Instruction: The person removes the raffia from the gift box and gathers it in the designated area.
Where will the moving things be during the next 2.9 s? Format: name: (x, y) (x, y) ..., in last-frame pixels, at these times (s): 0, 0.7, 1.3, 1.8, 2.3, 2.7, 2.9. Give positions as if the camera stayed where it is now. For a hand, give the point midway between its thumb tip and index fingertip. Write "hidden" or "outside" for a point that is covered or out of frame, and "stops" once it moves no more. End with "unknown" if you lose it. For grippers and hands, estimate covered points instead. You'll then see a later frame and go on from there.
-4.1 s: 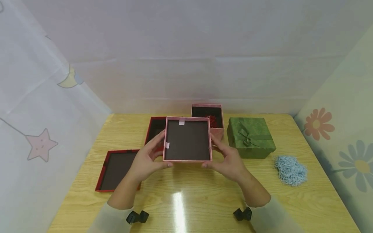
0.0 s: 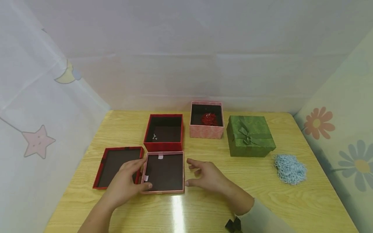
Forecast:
left hand: (145, 172) (153, 157) (164, 147) (174, 135) (184, 125) (190, 121) (191, 120)
right hand: (181, 171) (189, 161) (195, 149) (201, 140) (204, 133) (205, 125) (206, 120)

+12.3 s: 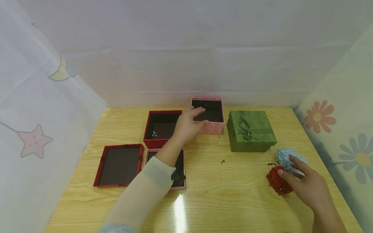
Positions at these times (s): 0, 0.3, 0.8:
left hand: (201, 115) (207, 120) (222, 131)
right hand: (280, 163) (274, 153) (270, 142)

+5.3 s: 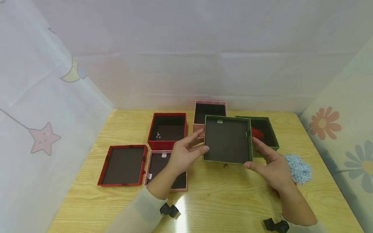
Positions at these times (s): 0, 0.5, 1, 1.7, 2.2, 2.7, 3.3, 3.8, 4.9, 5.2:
green box lid with bow: (228, 140) (220, 147) (216, 154) (216, 163) (215, 165) (214, 165) (216, 168) stops
left hand: (201, 140) (195, 150) (193, 158) (193, 165) (193, 167) (193, 166) (196, 159) (204, 155) (227, 143) (233, 141)
right hand: (245, 151) (234, 157) (229, 163) (226, 169) (225, 172) (224, 172) (228, 166) (231, 160) (251, 135) (250, 130)

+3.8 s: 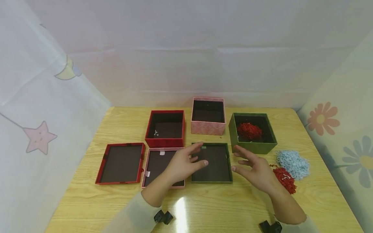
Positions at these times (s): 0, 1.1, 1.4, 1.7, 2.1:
left hand: (201, 152) (225, 140) (230, 138) (234, 136) (236, 136)
right hand: (229, 157) (249, 131) (248, 127) (245, 125) (242, 125)

